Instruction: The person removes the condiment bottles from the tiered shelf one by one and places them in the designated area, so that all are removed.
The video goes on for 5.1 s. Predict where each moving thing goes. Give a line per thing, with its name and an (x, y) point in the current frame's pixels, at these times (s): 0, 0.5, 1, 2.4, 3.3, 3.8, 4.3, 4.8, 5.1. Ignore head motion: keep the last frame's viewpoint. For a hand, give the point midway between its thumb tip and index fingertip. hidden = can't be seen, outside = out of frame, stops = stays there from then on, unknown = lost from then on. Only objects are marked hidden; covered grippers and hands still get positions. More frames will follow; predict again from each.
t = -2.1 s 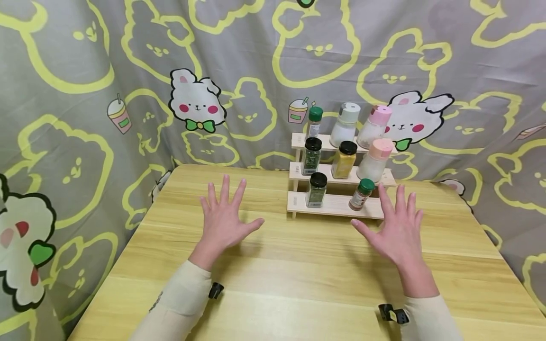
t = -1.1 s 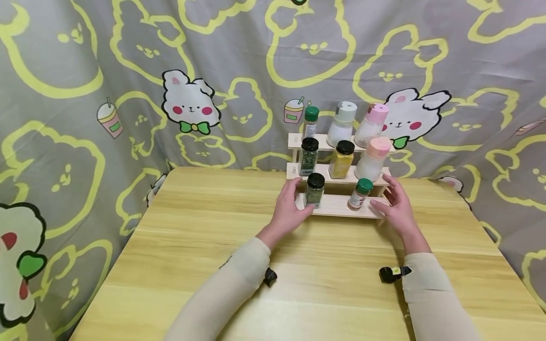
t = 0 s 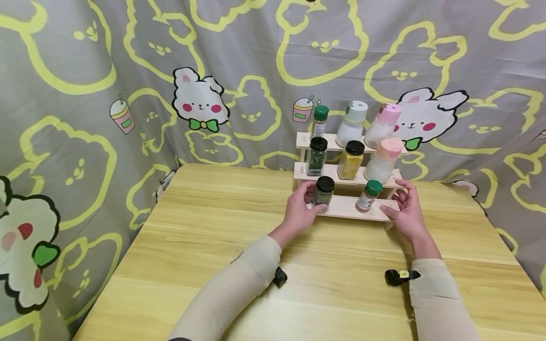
black-capped jar of fine green herbs: (323, 193) (320, 194) (303, 190) (277, 170) stops
left hand: (323, 195) (320, 196) (303, 192) (276, 171) (275, 174) (275, 174) (270, 174) (275, 171) (290, 167)

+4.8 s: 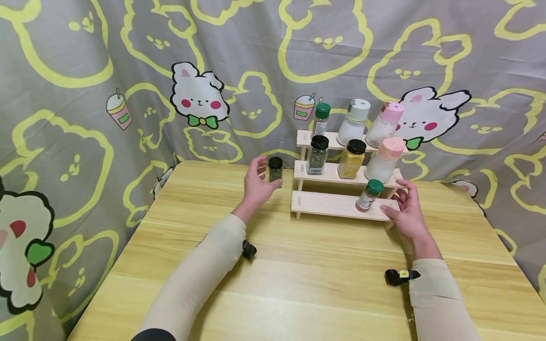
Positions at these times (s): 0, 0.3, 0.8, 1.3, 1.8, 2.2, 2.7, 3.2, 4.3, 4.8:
small green-capped spice bottle: (369, 195) (369, 195) (369, 195) (369, 195) (369, 195) (369, 195) (369, 195) (370, 194) (368, 194) (358, 192)
left hand: (275, 169) (291, 166) (310, 158) (314, 159) (326, 175) (343, 186) (363, 192) (370, 194) (370, 193) (361, 192)

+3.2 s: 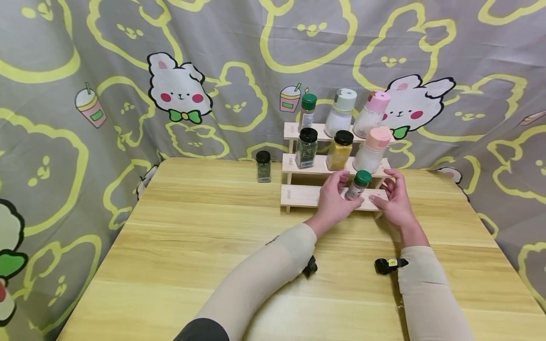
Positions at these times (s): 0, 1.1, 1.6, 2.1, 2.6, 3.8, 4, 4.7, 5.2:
small green-capped spice bottle: (358, 186) (356, 186) (346, 185) (325, 184) (289, 178) (242, 163) stops
left hand: (358, 186) (359, 185) (350, 184) (328, 183) (292, 177) (243, 162) stops

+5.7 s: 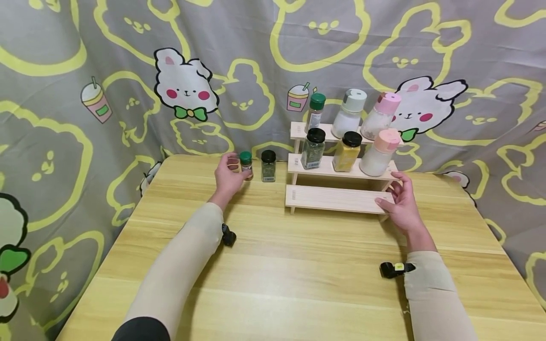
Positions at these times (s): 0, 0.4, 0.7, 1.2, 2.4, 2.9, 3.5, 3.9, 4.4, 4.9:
black-capped jar of leafy green herbs: (313, 149) (313, 149) (313, 149) (313, 149) (313, 148) (314, 148) (313, 147) (308, 147) (298, 147) (284, 147)
left hand: (243, 163) (242, 162) (252, 160) (285, 155) (315, 146) (317, 146) (315, 146) (311, 145) (300, 145) (287, 146)

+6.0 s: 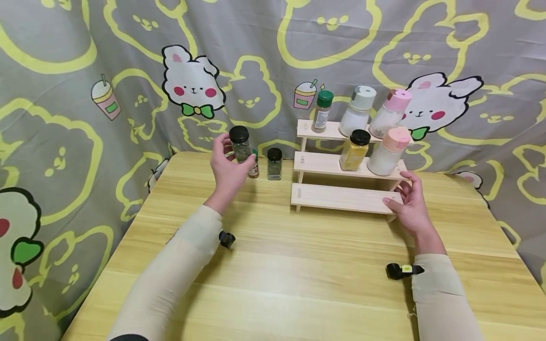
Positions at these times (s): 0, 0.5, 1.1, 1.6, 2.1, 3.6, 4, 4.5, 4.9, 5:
black-capped jar of leafy green herbs: (241, 145) (229, 149) (226, 153) (226, 155) (229, 158) stops
left hand: (243, 144) (231, 148) (228, 153) (226, 155) (228, 158) (227, 158) (224, 158) (223, 159) (229, 156) (231, 156)

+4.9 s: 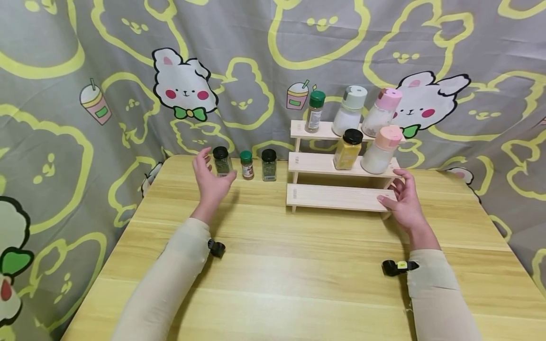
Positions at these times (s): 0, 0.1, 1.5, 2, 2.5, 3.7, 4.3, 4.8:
black-capped jar of yellow powder: (347, 150) (347, 150) (347, 150) (347, 150) (347, 150) (349, 148) (343, 146) (324, 146)
left hand: (222, 158) (224, 157) (297, 148) (319, 147) (338, 146) (352, 144) (346, 143) (327, 143)

